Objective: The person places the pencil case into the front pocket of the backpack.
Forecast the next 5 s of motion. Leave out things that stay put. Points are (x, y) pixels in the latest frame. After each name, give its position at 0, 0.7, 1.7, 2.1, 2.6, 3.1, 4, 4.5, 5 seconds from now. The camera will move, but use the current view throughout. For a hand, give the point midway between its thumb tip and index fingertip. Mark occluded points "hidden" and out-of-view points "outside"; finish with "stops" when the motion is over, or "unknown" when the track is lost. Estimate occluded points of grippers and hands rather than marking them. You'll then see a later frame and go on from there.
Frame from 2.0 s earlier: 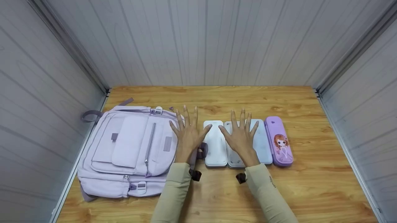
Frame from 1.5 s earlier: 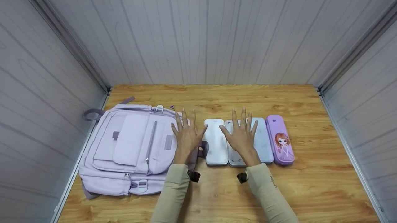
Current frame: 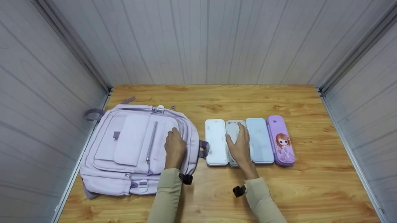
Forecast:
white pencil case: (216, 142) (216, 142) (216, 142) (216, 143) (216, 142) (216, 142) (216, 141) (215, 132) (200, 130)
left hand: (176, 134) (176, 138) (173, 131) (175, 129) (172, 130) (166, 124) (153, 117) stops
right hand: (231, 127) (222, 142) (216, 152) (215, 153) (215, 155) (215, 154) (217, 153) (219, 144) (209, 140)

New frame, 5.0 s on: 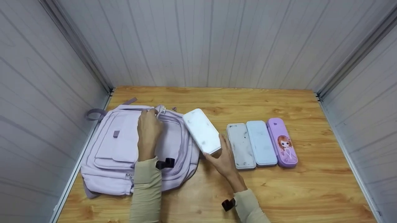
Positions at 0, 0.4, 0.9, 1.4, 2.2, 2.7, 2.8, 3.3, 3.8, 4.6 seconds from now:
white pencil case: (202, 131) (186, 139) (180, 138) (176, 134) (173, 135) (172, 133) (172, 133) (171, 131) (170, 130) (167, 129)
right hand: (211, 142) (196, 147) (197, 142) (190, 139) (181, 136) (176, 135) (175, 134) (173, 134) (171, 132) (167, 133)

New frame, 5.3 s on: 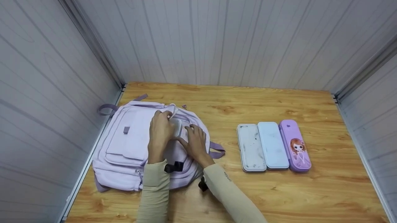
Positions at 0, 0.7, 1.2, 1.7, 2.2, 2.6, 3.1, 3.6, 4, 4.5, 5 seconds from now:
right hand: (179, 131) (197, 128) (217, 135) (240, 145) (254, 155) (252, 159) (250, 161) (251, 161) (252, 159) (254, 158) (251, 156)

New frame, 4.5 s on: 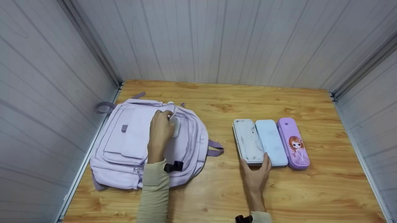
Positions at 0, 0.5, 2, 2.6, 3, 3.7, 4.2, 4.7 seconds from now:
scuffed grey pencil case: (249, 141) (245, 140) (223, 137) (201, 146) (191, 156) (186, 156) (181, 154) (176, 151)
right hand: (253, 155) (250, 154) (233, 152) (216, 156) (205, 164) (198, 160) (189, 155) (181, 151)

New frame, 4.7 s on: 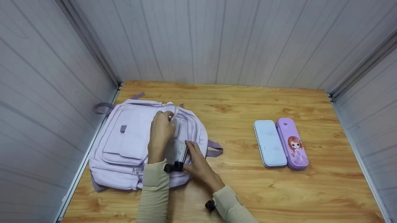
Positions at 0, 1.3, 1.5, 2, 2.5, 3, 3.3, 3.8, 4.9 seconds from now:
scuffed grey pencil case: (176, 151) (166, 149) stops
right hand: (181, 151) (168, 147) (170, 146) (187, 142) (208, 141) (229, 143) (244, 144) (268, 152) (274, 157)

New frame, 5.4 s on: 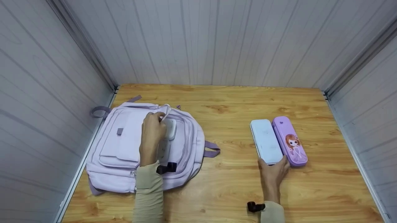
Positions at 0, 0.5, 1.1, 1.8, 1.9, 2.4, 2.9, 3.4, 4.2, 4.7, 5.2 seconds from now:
light blue pencil case: (267, 141) (267, 141) (263, 136) (248, 132) (247, 132) (232, 134) (217, 134) (196, 136) (183, 132) (181, 130) (180, 127)
right hand: (272, 156) (272, 154) (270, 150) (258, 145) (256, 144) (244, 144) (230, 142) (211, 141) (197, 134) (191, 130) (187, 127)

